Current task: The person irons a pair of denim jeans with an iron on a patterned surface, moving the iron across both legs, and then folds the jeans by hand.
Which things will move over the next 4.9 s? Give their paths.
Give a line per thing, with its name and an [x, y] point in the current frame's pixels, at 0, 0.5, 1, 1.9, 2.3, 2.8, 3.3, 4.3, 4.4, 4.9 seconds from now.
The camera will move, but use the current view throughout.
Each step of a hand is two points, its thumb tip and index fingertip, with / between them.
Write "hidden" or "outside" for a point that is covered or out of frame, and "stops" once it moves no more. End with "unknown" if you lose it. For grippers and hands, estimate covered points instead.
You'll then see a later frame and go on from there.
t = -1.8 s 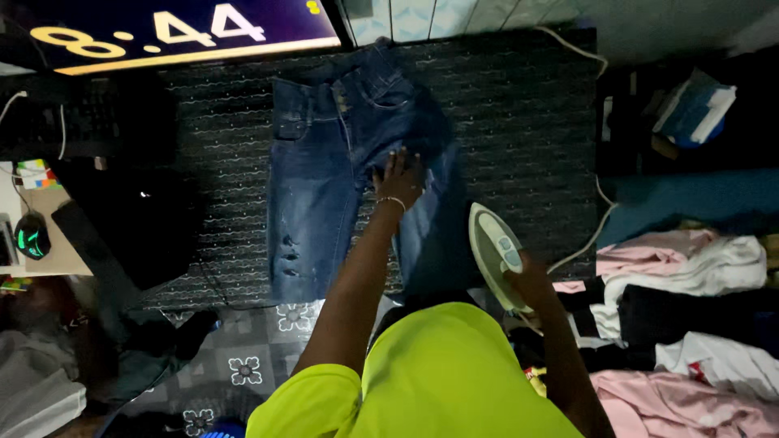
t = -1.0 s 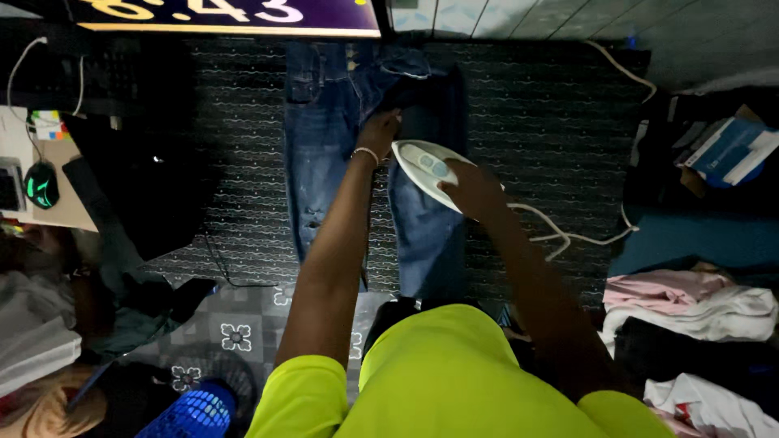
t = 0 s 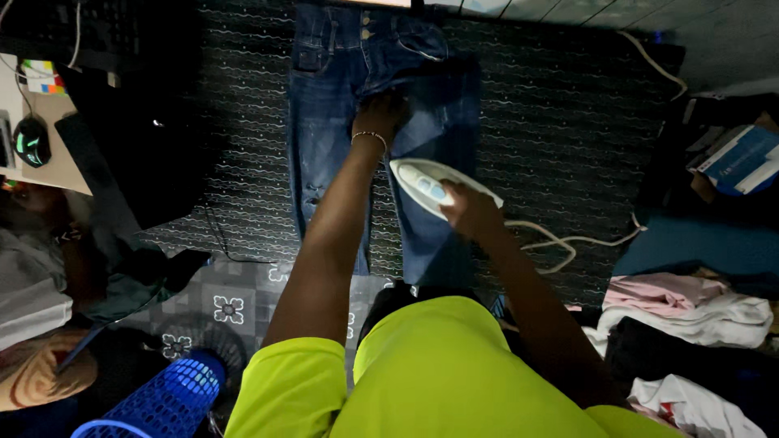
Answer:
white clothes iron: [438, 190] [478, 258] [521, 264] [448, 198] [491, 270] [461, 232] [433, 245] [429, 243] [432, 218] [459, 181]
blue denim jeans: [371, 88] [371, 88] [371, 88] [371, 88] [371, 88] [375, 123] [336, 113] [338, 113] [332, 111] [348, 119]
left hand: [399, 118]/[407, 102] [412, 112]/[411, 99] [483, 170]/[491, 132] [426, 135]/[426, 105] [427, 132]/[431, 104] [421, 292]/[424, 270] [383, 292]/[382, 289] [399, 271]/[403, 265] [398, 268]/[402, 262] [412, 212]/[414, 187]
right hand: [442, 209]/[442, 183] [484, 289]/[481, 258] [527, 294]/[533, 266] [443, 215]/[452, 182] [491, 293]/[501, 260] [466, 240]/[477, 214] [436, 242]/[444, 226] [433, 248]/[441, 227] [438, 221]/[447, 198] [464, 187]/[473, 162]

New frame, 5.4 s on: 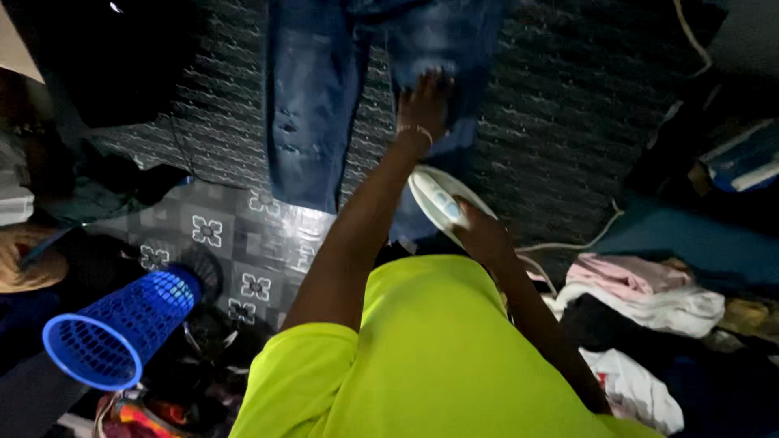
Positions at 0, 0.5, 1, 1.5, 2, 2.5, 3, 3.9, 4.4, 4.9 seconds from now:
white clothes iron: [448, 204] [449, 220] [442, 219] [448, 242] [521, 202] [432, 204] [379, 210] [260, 114] [297, 51] [247, 95]
blue denim jeans: [371, 24] [371, 24] [371, 24] [371, 24] [371, 24] [287, 7] [318, 33] [294, 10] stops
left hand: [448, 129]/[452, 75] [444, 116]/[454, 53] [442, 114]/[448, 89] [433, 135]/[446, 104] [453, 201]/[443, 156] [276, 172]/[256, 178] [219, 157]/[210, 154] [262, 144]/[241, 126] [274, 145]/[221, 116] [274, 149]/[219, 116]
right hand: [448, 225]/[455, 195] [448, 256]/[444, 222] [441, 249]/[431, 216] [458, 274]/[447, 241] [531, 225]/[542, 190] [445, 224]/[449, 191] [388, 227]/[399, 197] [267, 129]/[265, 94] [300, 59]/[308, 20] [256, 110]/[245, 73]

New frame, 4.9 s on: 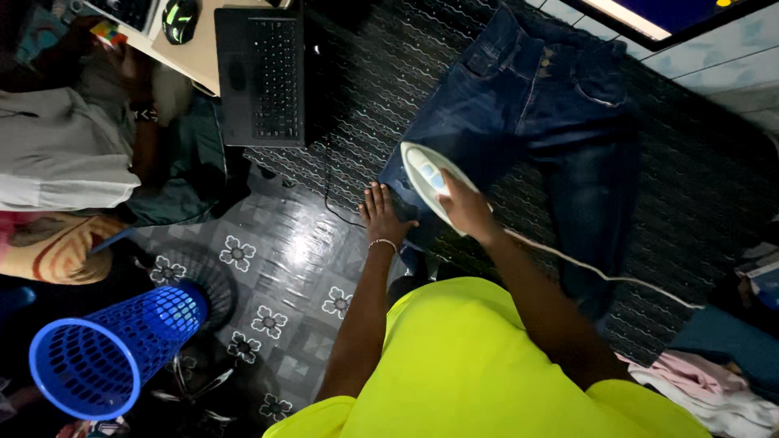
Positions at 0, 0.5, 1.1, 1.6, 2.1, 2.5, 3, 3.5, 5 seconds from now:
white clothes iron: [436, 183] [485, 143] [436, 222] [492, 205] [427, 239] [454, 201] [503, 224] [538, 228] [530, 227]
blue denim jeans: [528, 141] [528, 141] [530, 153] [534, 160] [538, 163] [537, 161] [538, 152] [553, 149] [564, 134]
left hand: [417, 224]/[380, 185] [414, 227]/[378, 185] [390, 221]/[376, 185] [386, 217]/[378, 185] [376, 223]/[364, 194] [380, 224]/[365, 195] [412, 195]/[400, 184] [463, 155]/[460, 160] [416, 205]/[410, 196]
right hand: [437, 196]/[442, 165] [485, 154]/[504, 129] [446, 238]/[440, 209] [492, 213]/[505, 185] [432, 250]/[429, 221] [455, 207]/[467, 178] [511, 234]/[519, 213] [547, 239]/[557, 222] [537, 241]/[547, 221]

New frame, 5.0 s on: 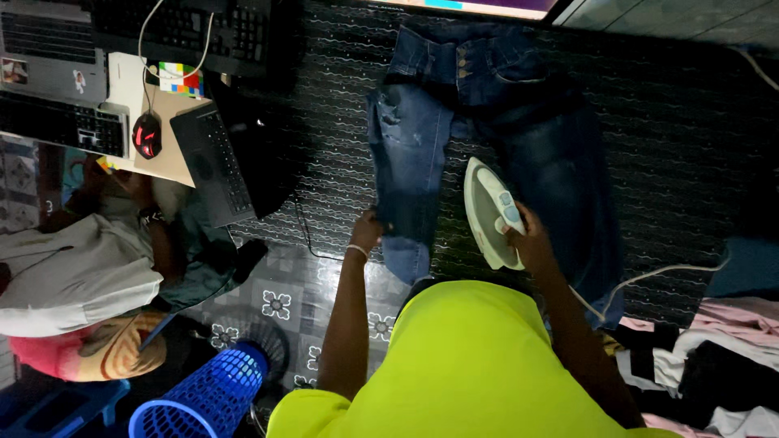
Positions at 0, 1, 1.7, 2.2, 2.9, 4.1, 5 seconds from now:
white clothes iron: [494, 214] [486, 217] [478, 220] [478, 227] [466, 234] [507, 223] [504, 226]
blue denim jeans: [484, 125] [483, 126] [483, 127] [484, 130] [484, 133] [488, 129] [466, 124]
left hand: [392, 224]/[386, 216] [365, 210]/[360, 204] [414, 245]/[407, 228] [348, 248]/[343, 242] [383, 237]/[369, 228] [381, 229]/[378, 222] [361, 206]/[337, 195]
right hand: [503, 226]/[509, 203] [496, 230]/[502, 204] [490, 232]/[496, 207] [493, 234]/[498, 209] [485, 237]/[487, 212] [504, 236]/[514, 227] [375, 187]/[383, 182]

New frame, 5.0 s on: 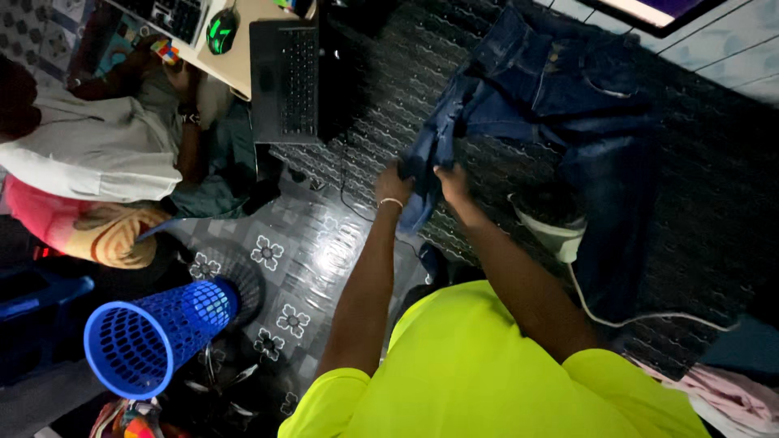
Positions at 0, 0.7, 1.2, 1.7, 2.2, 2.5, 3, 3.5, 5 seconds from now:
blue denim jeans: [542, 128] [553, 130] [551, 138] [548, 135] [553, 138] [553, 142] [555, 140] [548, 135] [513, 181]
left hand: [409, 177]/[390, 158] [411, 181]/[409, 173] [429, 214]/[427, 205] [425, 203]/[424, 202] [425, 212]/[421, 208] [413, 217]/[413, 209] [423, 249]/[421, 237] [419, 259]/[416, 254] [355, 290]/[352, 279]
right hand: [430, 162]/[437, 160] [466, 191]/[461, 181] [434, 200]/[441, 200] [442, 195]/[441, 201] [438, 191]/[437, 196] [441, 192]/[438, 194] [461, 187]/[458, 189] [444, 227]/[446, 221] [406, 301]/[397, 291]

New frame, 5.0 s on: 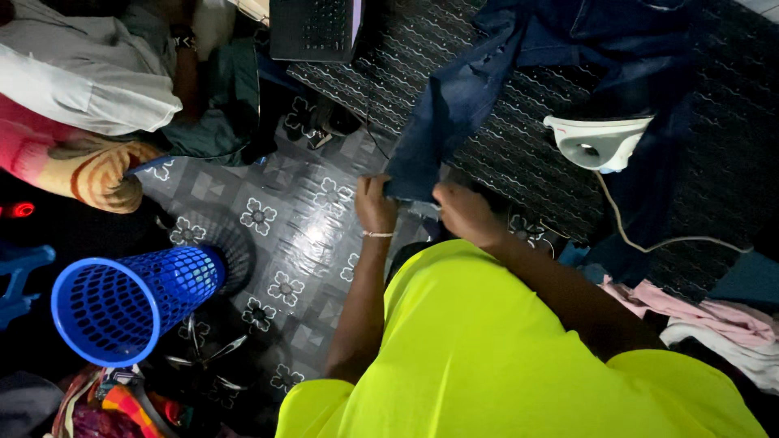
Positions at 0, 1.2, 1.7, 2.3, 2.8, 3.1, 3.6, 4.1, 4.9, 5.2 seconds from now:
blue denim jeans: [582, 55] [564, 66] [579, 45] [578, 0] [574, 5] [565, 5] [569, 18] [576, 26] [577, 24] [582, 11]
left hand: [388, 196]/[388, 180] [445, 128]/[450, 113] [464, 109]/[459, 67] [433, 126]/[422, 105] [406, 150]/[403, 151] [412, 170]/[407, 167] [453, 189]/[450, 183] [423, 182]/[425, 183] [388, 164]/[386, 161] [408, 161]/[401, 153]
right hand: [446, 203]/[438, 190] [459, 103]/[467, 87] [475, 59]/[505, 34] [523, 39]/outside [513, 39]/[519, 26] [450, 134]/[451, 133] [440, 150]/[452, 145] [446, 146]/[454, 142] [446, 133]/[453, 137] [459, 113]/[464, 112]

